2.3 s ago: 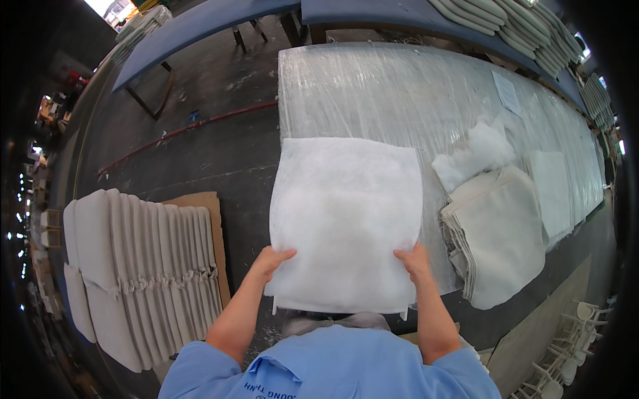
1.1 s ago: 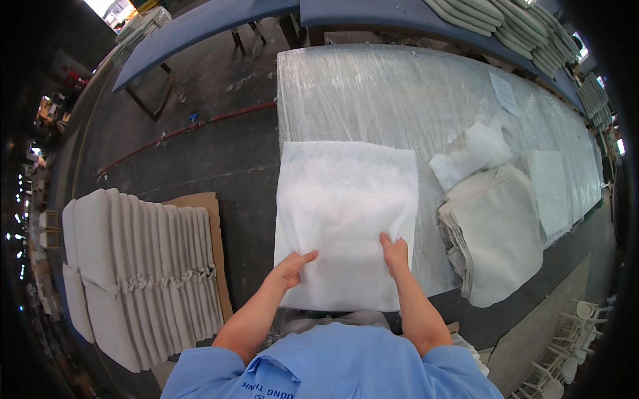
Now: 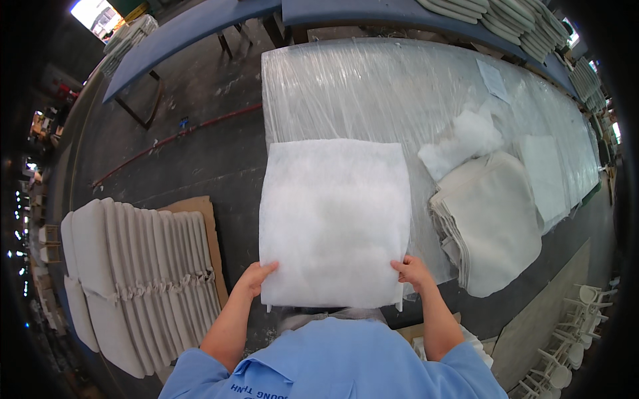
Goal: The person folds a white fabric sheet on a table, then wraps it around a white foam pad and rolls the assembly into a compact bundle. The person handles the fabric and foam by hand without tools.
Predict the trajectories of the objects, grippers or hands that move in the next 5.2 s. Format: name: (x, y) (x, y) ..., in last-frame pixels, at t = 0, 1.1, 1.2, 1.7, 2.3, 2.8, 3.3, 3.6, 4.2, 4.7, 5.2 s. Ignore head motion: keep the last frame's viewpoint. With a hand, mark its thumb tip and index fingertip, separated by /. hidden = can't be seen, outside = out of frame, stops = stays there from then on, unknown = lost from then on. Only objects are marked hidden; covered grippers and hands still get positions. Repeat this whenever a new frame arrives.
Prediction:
left hand: (279, 259)/(281, 260) (252, 252)/(255, 254) (253, 252)/(255, 255) (255, 255)/(258, 259) (271, 257)/(276, 256) (274, 261)/(278, 256) (271, 260)/(269, 255) (265, 259)/(265, 263) (260, 259)/(267, 268) (260, 259)/(270, 266) (253, 220)/(256, 223)
right hand: (391, 259)/(393, 258) (414, 263)/(413, 270) (413, 263)/(413, 270) (415, 261)/(415, 266) (408, 262)/(412, 264) (406, 264)/(412, 263) (407, 262)/(407, 261) (407, 261)/(403, 267) (405, 260)/(398, 273) (405, 263)/(399, 273) (417, 235)/(413, 239)

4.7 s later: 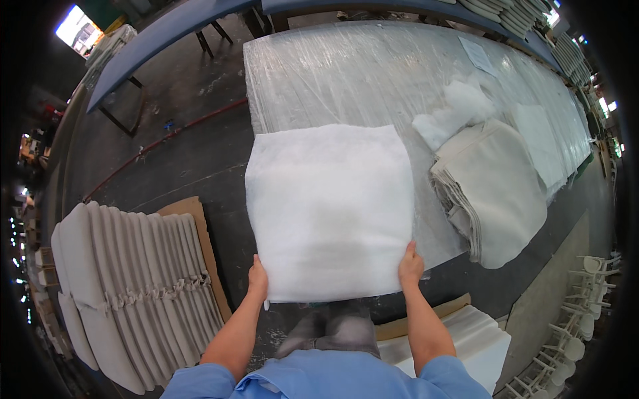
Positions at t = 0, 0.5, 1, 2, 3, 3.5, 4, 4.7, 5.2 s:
left hand: (255, 252)/(266, 260) (244, 209)/(247, 214) (241, 200)/(245, 209) (248, 205)/(259, 209) (245, 173)/(243, 180) (254, 172)/(252, 179) (240, 203)/(249, 214) (249, 255)/(254, 252) (255, 254)/(256, 253)
right hand: (411, 240)/(405, 253) (420, 208)/(416, 214) (420, 194)/(418, 203) (418, 195)/(416, 203) (410, 162)/(411, 172) (405, 163)/(407, 173) (418, 189)/(411, 202) (422, 245)/(417, 245) (415, 246)/(418, 250)

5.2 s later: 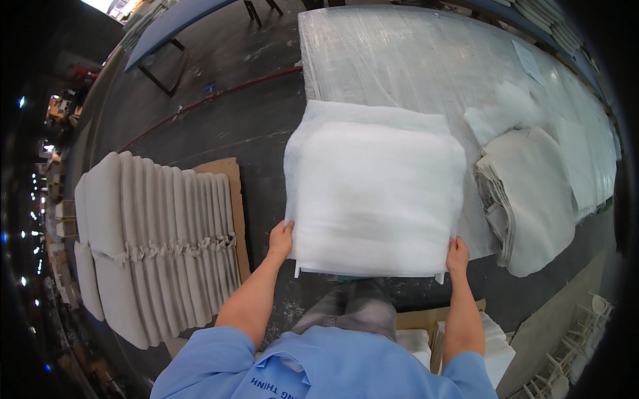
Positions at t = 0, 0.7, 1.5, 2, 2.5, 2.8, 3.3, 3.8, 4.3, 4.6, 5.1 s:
white fabric sheet covering a foam pad: (373, 192) (372, 194) (373, 192) (368, 200) (370, 200) (367, 198) (367, 200) (366, 203) (367, 202) (366, 201) (372, 200)
left hand: (291, 220)/(292, 219) (303, 226)/(306, 226) (288, 217)/(298, 223) (286, 229)/(301, 236) (293, 228)/(305, 234) (272, 217)/(274, 219) (280, 185)/(285, 190) (295, 192)/(301, 191) (298, 190)/(304, 190) (297, 187)/(302, 186) (265, 192)/(267, 190)
right hand: (451, 237)/(452, 242) (446, 240)/(448, 238) (450, 228)/(438, 236) (452, 239)/(432, 246) (450, 239)/(441, 252) (464, 221)/(459, 226) (451, 200)/(447, 208) (446, 199)/(446, 207) (444, 200)/(443, 207) (442, 197)/(443, 203) (455, 212)/(455, 212)

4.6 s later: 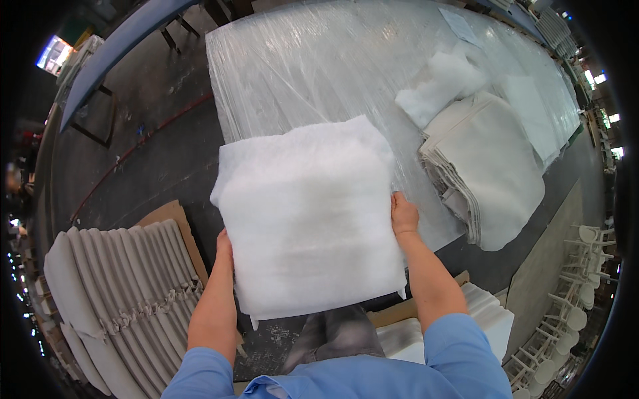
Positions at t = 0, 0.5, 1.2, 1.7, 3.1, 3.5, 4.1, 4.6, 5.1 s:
left hand: (236, 223)/(242, 219) (203, 240)/(206, 236) (227, 229)/(237, 235) (206, 203)/(217, 211) (214, 213)/(215, 209) (224, 199)/(226, 204) (200, 217)/(205, 217) (213, 235)/(225, 240) (231, 258)/(242, 265)
right hand: (389, 193)/(393, 198) (407, 209)/(407, 207) (390, 195)/(383, 212) (404, 166)/(399, 176) (400, 167)/(395, 169) (379, 162)/(376, 174) (408, 163)/(396, 178) (407, 181)/(395, 193) (403, 209)/(389, 218)

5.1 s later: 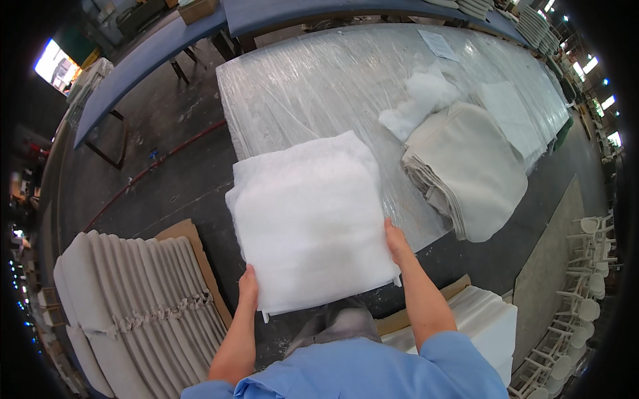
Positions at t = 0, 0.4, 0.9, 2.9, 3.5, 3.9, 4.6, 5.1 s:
left hand: (241, 263)/(250, 271) (246, 273)/(260, 275) (251, 276)/(260, 278) (256, 287)/(261, 288) (238, 279)/(242, 283) (241, 261)/(248, 267) (232, 221)/(242, 234) (226, 208)/(233, 222)
right hand: (387, 212)/(377, 223) (392, 220)/(383, 231) (395, 220)/(382, 229) (394, 248)/(387, 258) (404, 232)/(397, 241) (392, 211)/(387, 223) (374, 188)/(369, 204) (378, 171)/(368, 188)

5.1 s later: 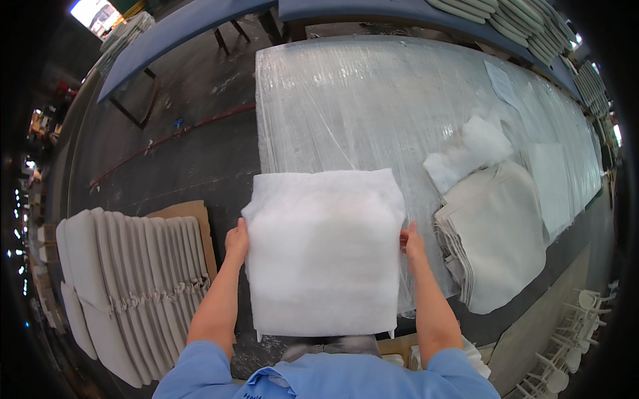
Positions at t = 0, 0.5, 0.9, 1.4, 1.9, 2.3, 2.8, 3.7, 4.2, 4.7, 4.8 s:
white fabric sheet covering a foam pad: (326, 253) (324, 261) (336, 274) (376, 255) (353, 267) (344, 270) (348, 265) (359, 270) (350, 284) (337, 291) (334, 284)
left hand: (243, 215)/(248, 228) (245, 218)/(257, 228) (227, 233)/(249, 229) (237, 243)/(256, 225) (236, 252)/(252, 241) (238, 281)/(249, 251) (245, 307)/(259, 263) (271, 322)/(273, 304) (320, 361)/(332, 341) (319, 374)/(331, 354) (333, 381)/(347, 364)
right hand: (414, 219)/(397, 231) (400, 226)/(399, 237) (448, 305)/(439, 284) (457, 339)/(454, 311) outside/(487, 383) (334, 327)/(364, 301) (351, 277)/(372, 270) (361, 281)/(379, 279) (352, 302)/(367, 285) (344, 312)/(363, 306) (340, 303)/(357, 292)

